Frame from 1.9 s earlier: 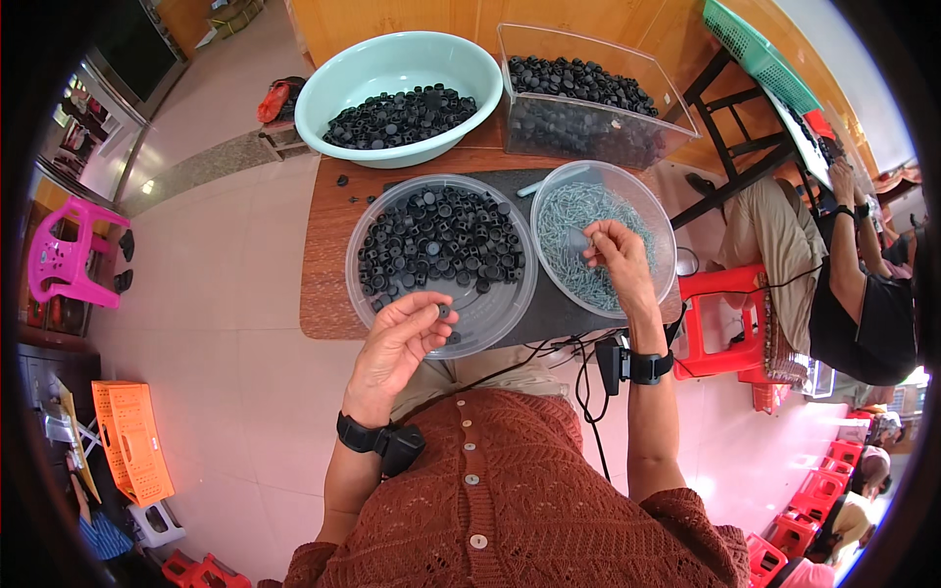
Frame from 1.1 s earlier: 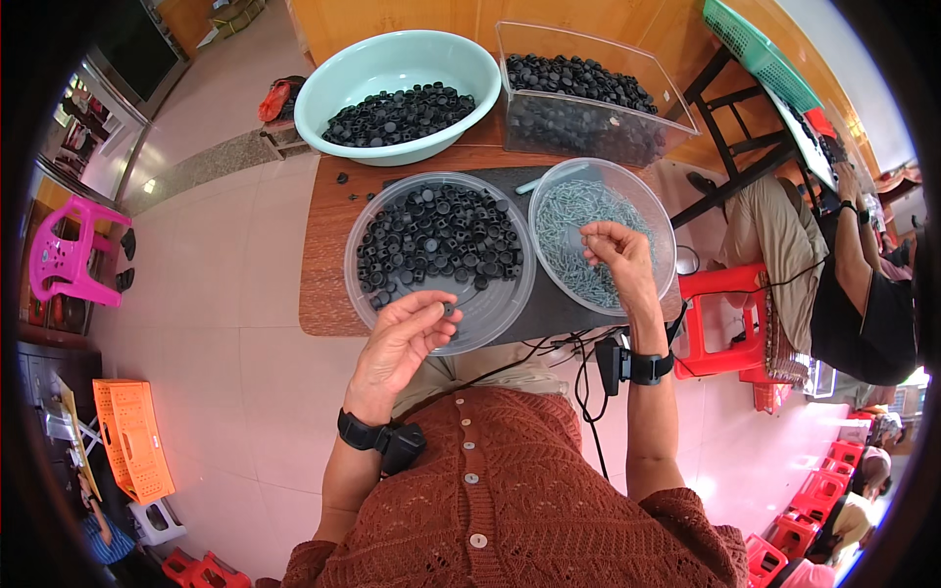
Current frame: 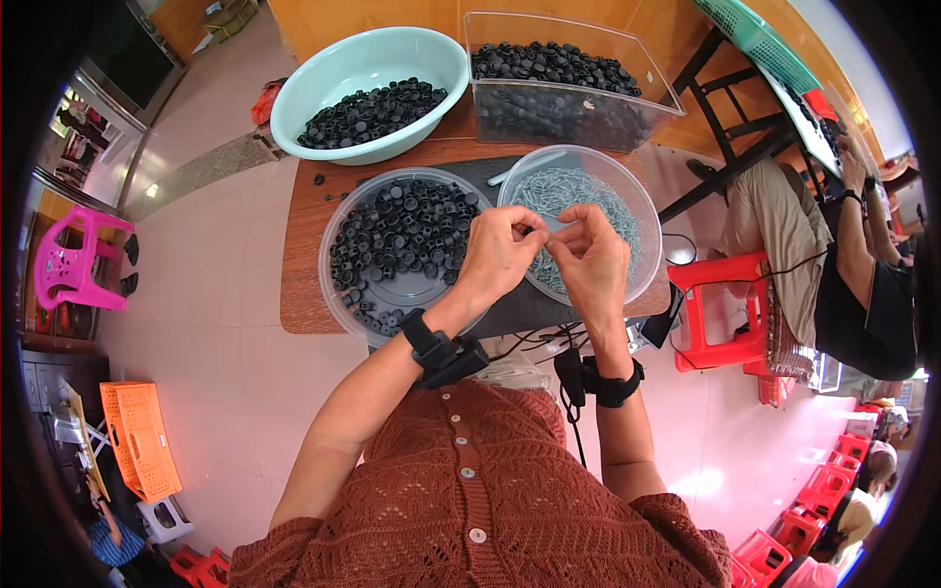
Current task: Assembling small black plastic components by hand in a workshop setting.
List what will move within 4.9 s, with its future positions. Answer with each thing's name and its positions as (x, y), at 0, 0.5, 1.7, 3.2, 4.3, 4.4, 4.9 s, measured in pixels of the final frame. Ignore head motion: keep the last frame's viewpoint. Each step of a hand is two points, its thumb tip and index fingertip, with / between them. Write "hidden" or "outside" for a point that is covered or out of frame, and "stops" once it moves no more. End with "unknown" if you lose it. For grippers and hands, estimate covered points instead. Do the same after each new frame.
small black plastic insert: (525, 231) (526, 233) (401, 268) (450, 300) (435, 309) (436, 309) (423, 313)
round black plastic cap: hidden hidden hidden (382, 288) (412, 302) stops
left hand: (544, 232)/(544, 230) (519, 226)/(533, 223) (388, 275)/(396, 260) (379, 295)/(379, 275) (394, 299)/(413, 285) stops
right hand: (556, 239)/(564, 218) (567, 227)/(568, 219) (411, 278)/(413, 263) (448, 312)/(452, 287) (439, 321)/(437, 303) (439, 321)/(438, 304) (429, 322)/(426, 306)

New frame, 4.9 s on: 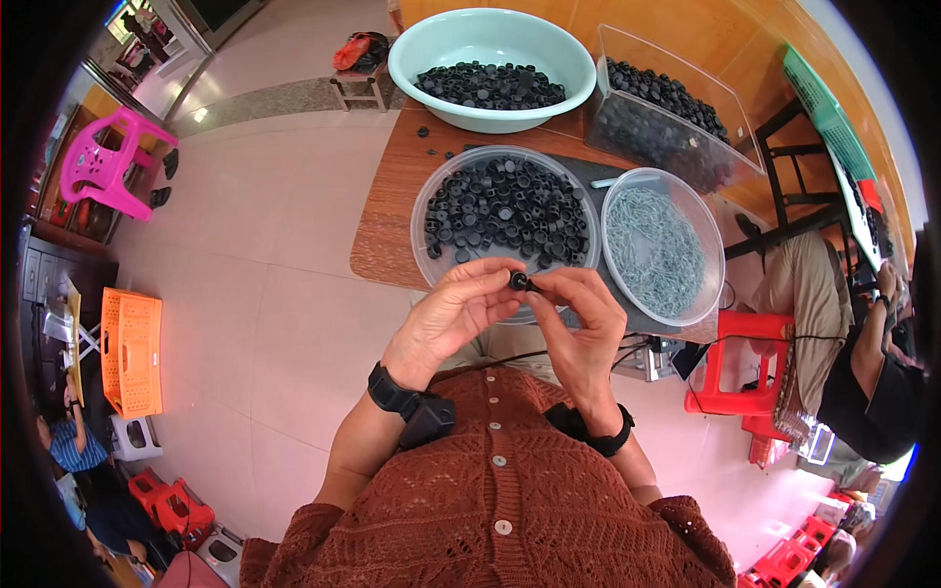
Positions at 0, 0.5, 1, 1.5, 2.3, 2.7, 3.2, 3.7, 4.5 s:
small black plastic insert: (531, 285) (530, 287) (526, 290) (531, 289) (587, 271) (585, 272) (588, 268) (586, 272) hidden
round black plastic cap: (518, 279) (519, 283) (518, 284) (523, 287) (577, 267) stops
left hand: (500, 271)/(520, 264) (501, 273)/(519, 266) (505, 276)/(522, 268) (505, 280)/(517, 268) (560, 268)/(575, 248) (558, 269)/(572, 246) (565, 268)/(579, 242) (567, 266)/(580, 248) (563, 266)/(576, 249)
right hand: (533, 296)/(538, 279) (531, 297)/(535, 278) (532, 298)/(534, 283) (533, 301)/(540, 289) (584, 287)/(596, 274) (578, 284)/(594, 274) (585, 279)/(600, 269) (587, 283)/(599, 275) (589, 284)/(589, 274)

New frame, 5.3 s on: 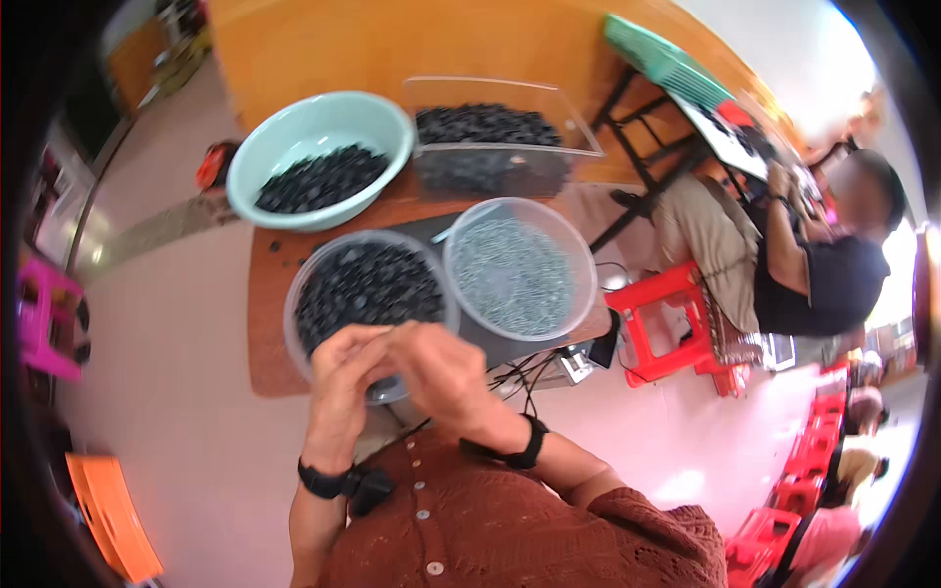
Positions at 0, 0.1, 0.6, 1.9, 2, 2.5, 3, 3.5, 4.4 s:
round black plastic cap: hidden hidden hidden (404, 328) (404, 330) (433, 317) hidden hidden hidden
left hand: (382, 340)/(391, 331) (363, 342)/(376, 333) (347, 337)/(362, 330) (356, 337)/(375, 325) (350, 343)/(366, 332) (350, 348)/(363, 343) (343, 347)/(357, 341) (343, 362)/(355, 356) (397, 339)/(389, 328)
right hand: (406, 350)/(398, 342) (391, 364)/(384, 353) (365, 364)/(360, 340) (400, 342)/(407, 316) (396, 346)/(407, 319) (424, 326)/(438, 308) (532, 139)/(542, 122) (493, 278)/(496, 275) (506, 274)/(501, 269)

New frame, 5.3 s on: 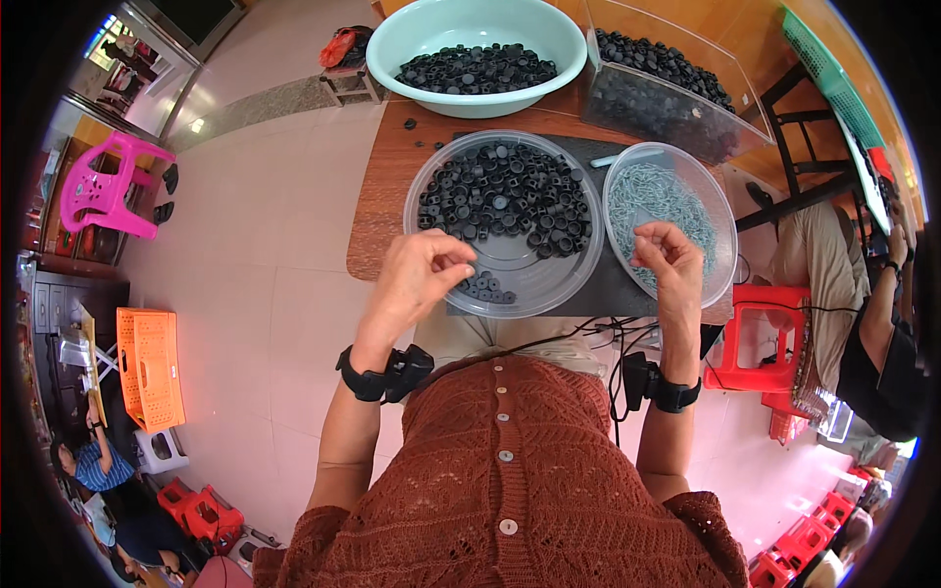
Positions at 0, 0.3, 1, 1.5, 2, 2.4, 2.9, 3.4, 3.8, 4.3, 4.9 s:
small black plastic insert: hidden (472, 274) (507, 266) (507, 272) (510, 277) (518, 281) (520, 299) (558, 287) (566, 280) (552, 277) (526, 285)
round black plastic cap: hidden hidden hidden hidden hidden hidden hidden hidden (468, 252) (505, 270) (513, 281)
thin metal wire spring: hidden hidden (633, 242) (523, 271) (520, 274) hidden hidden hidden hidden hidden hidden
left hand: (468, 272)/(470, 259) (484, 282)/(485, 265) (501, 267)/(507, 258) (491, 269)/(503, 252) (498, 278)/(505, 261) (510, 288)/(515, 269) (512, 304)/(519, 291) (481, 270)/(484, 261) (469, 258)/(471, 241) (485, 269)/(503, 251) (491, 278)/(508, 259)
right hand: (640, 241)/(637, 232) (636, 243)/(632, 234) (639, 247)/(638, 237) (530, 285)/(533, 269) (530, 286)/(533, 273) (530, 291)/(537, 275) (531, 308)/(536, 299) (550, 296)/(558, 279) (566, 290)/(573, 271) (553, 292)/(559, 267) (531, 296)/(534, 275)

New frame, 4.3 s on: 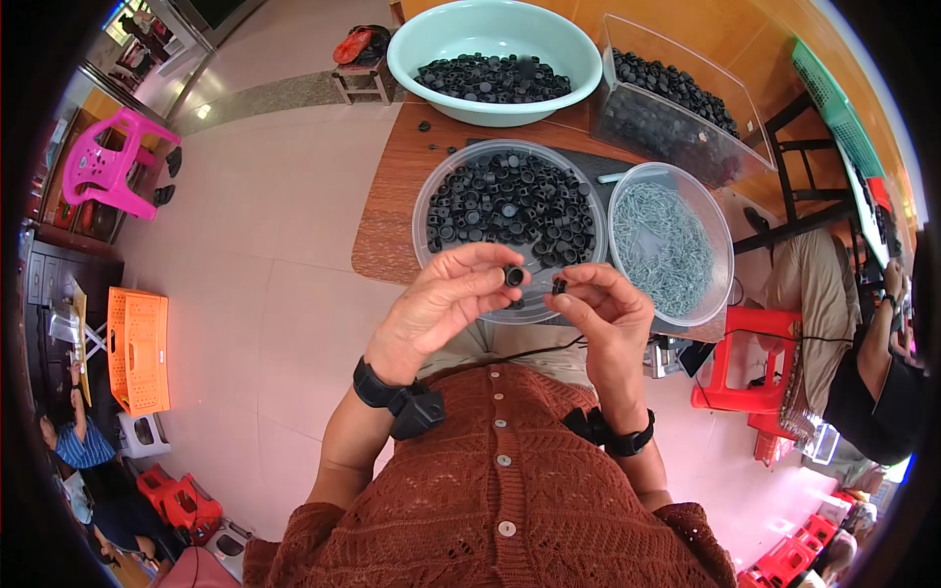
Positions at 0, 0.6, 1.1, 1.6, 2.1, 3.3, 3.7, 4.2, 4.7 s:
small black plastic insert: (559, 285) (534, 291) (528, 291) (540, 295) (545, 298) (609, 270) (614, 268) (623, 263) (629, 260)
round black plastic cap: (513, 275) (520, 286) (520, 288) (530, 291) (534, 292) (601, 265) (604, 264) (612, 260) (621, 259)
left hand: (495, 273)/(513, 256) (499, 282)/(517, 265) (504, 288)/(519, 270) (514, 296)/(524, 270) (520, 303)/(531, 275) (582, 263)/(602, 244) (584, 264)/(604, 245) (596, 262)/(609, 246) (610, 272)/(617, 247)
right hand: (558, 300)/(566, 276) (538, 301)/(543, 281) (533, 303)/(535, 285) (537, 311)/(553, 298) (544, 312)/(558, 301) (604, 279)/(619, 268) (604, 280)/(623, 272) (619, 279)/(638, 261) (629, 278)/(639, 253)

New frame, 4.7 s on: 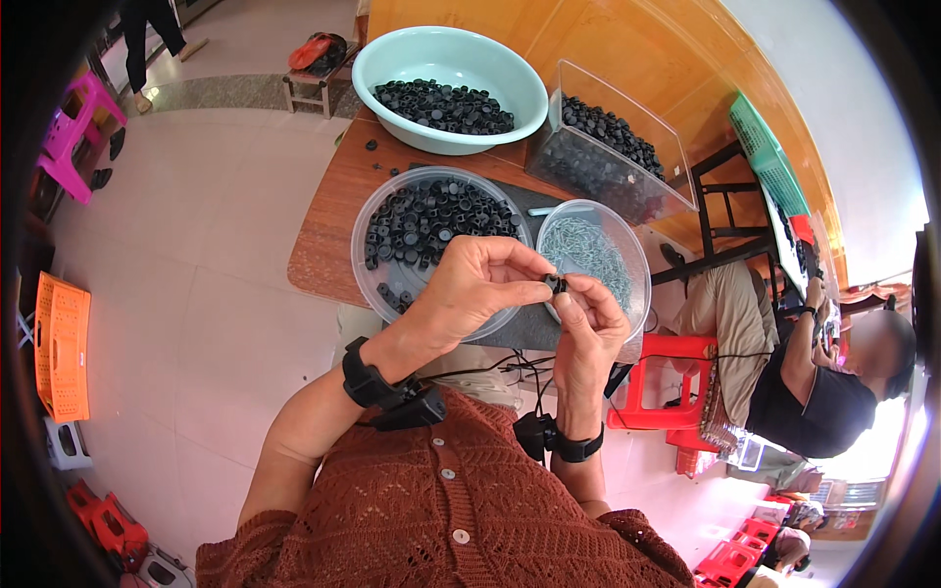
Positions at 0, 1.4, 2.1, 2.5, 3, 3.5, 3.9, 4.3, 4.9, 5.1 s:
round black plastic cap: (553, 282) (536, 293) (544, 299) (557, 299) (552, 301) (533, 294) (514, 276) (498, 272) (488, 278) (490, 273)
left hand: (545, 293)/(551, 271) (525, 295)/(539, 277) (532, 300)/(547, 281) (543, 301)/(558, 285) (541, 305)/(556, 292) (531, 310)/(544, 288) (511, 274)/(519, 271) (488, 265)/(503, 263) (479, 270)/(489, 268) (480, 264)/(492, 267)
right hand: (559, 300)/(569, 278) (539, 310)/(550, 301) (544, 316)/(554, 313) (556, 314)/(568, 310) (552, 314)/(560, 310) (541, 307)/(550, 305) (520, 293)/(528, 286) (508, 294)/(522, 273) (489, 287)/(498, 265) (487, 281)/(495, 263)

